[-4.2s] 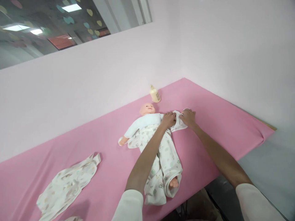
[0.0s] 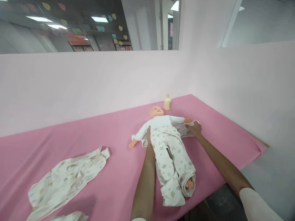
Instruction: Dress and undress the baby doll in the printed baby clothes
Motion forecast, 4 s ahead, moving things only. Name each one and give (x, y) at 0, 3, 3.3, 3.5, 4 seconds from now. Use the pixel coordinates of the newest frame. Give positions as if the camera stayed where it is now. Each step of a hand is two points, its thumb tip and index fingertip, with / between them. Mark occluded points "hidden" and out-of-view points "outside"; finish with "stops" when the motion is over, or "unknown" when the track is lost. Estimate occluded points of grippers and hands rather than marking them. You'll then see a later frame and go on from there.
green-print baby shirt: (183, 130) (209, 124) stops
green-print baby pants: (172, 163) (170, 160) (170, 161) (171, 165) (174, 169)
right hand: (186, 125)/(191, 124) (176, 136)/(174, 134) (177, 135)/(175, 134) (176, 135)/(176, 137) (182, 148)/(184, 152)

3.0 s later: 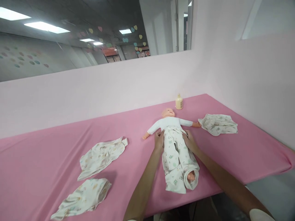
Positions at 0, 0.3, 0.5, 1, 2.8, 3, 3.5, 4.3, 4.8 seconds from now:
green-print baby pants: (178, 157) (178, 157) (179, 161) (181, 165) (183, 175) (184, 175) (184, 176) (187, 193) (182, 178)
right hand: (183, 133)/(182, 131) (184, 133)/(183, 132) (183, 133)/(183, 134) (187, 144)/(190, 149) (190, 178)/(190, 168) (190, 179)/(190, 168) (191, 178)/(190, 169) (204, 192)/(206, 192) (231, 173)/(210, 159)

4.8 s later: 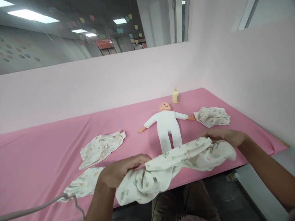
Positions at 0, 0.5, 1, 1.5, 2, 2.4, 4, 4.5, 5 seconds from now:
green-print baby pants: (175, 164) (184, 156) (180, 151) (181, 124) (186, 122) (186, 128) (224, 145) stops
yellow-print baby shirt: (101, 148) (101, 148) (101, 148) (101, 148) (101, 148) (101, 148) (96, 149) (95, 150) (118, 128)
left hand: (145, 188)/(157, 170) (144, 150)/(155, 140) (145, 135)/(146, 136) (161, 94)/(154, 92) (189, 130)/(167, 103) (179, 135)/(178, 127) (113, 150)/(106, 144) (113, 141)/(114, 140) (100, 118)/(101, 115)
right hand: (215, 157)/(199, 146) (203, 148)/(191, 137) (197, 122)/(197, 123) (202, 98)/(198, 88) (196, 92)/(195, 80) (187, 82)/(190, 74) unknown

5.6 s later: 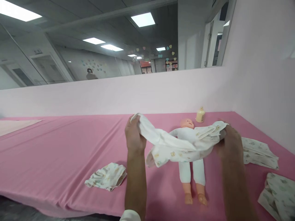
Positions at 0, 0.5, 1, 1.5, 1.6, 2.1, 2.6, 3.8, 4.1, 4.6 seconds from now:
yellow-print baby shirt: (180, 144) (175, 137) (165, 141) (191, 156) (190, 158) (181, 164) (182, 165) (157, 196) (160, 194) (151, 185)
left hand: (139, 117)/(138, 119) (152, 102)/(153, 107) (136, 91)/(132, 100) (167, 144)/(168, 131) (173, 143)/(177, 138) (160, 142)/(166, 142) (151, 145)/(157, 145) (146, 167)/(142, 176) (138, 173)/(136, 182) (101, 165)/(106, 170)
right hand: (219, 126)/(220, 122) (195, 133)/(200, 132) (178, 136)/(179, 140) (181, 134)/(180, 141) (180, 136)/(177, 141) (183, 141)/(182, 145) (191, 142)/(188, 139) (157, 190)/(158, 186) (175, 173)/(171, 175) (196, 173)/(188, 175)

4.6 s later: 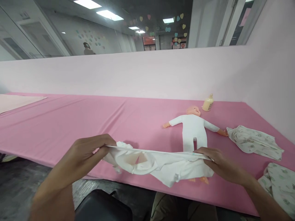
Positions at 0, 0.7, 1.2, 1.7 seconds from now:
baby doll with white body: (194, 131) (194, 131) (194, 131) (201, 128)
yellow-print baby shirt: (159, 165) (157, 140) (157, 136) (152, 134)
left hand: (111, 145)/(117, 150) (131, 115)/(134, 117) (158, 121)/(160, 121) (186, 121)/(189, 124)
right hand: (202, 158)/(193, 158) (183, 120)/(191, 125) (187, 122)/(187, 123) unknown

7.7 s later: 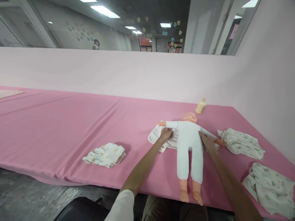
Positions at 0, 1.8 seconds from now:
left hand: (173, 131)/(172, 131) (182, 125)/(184, 123)

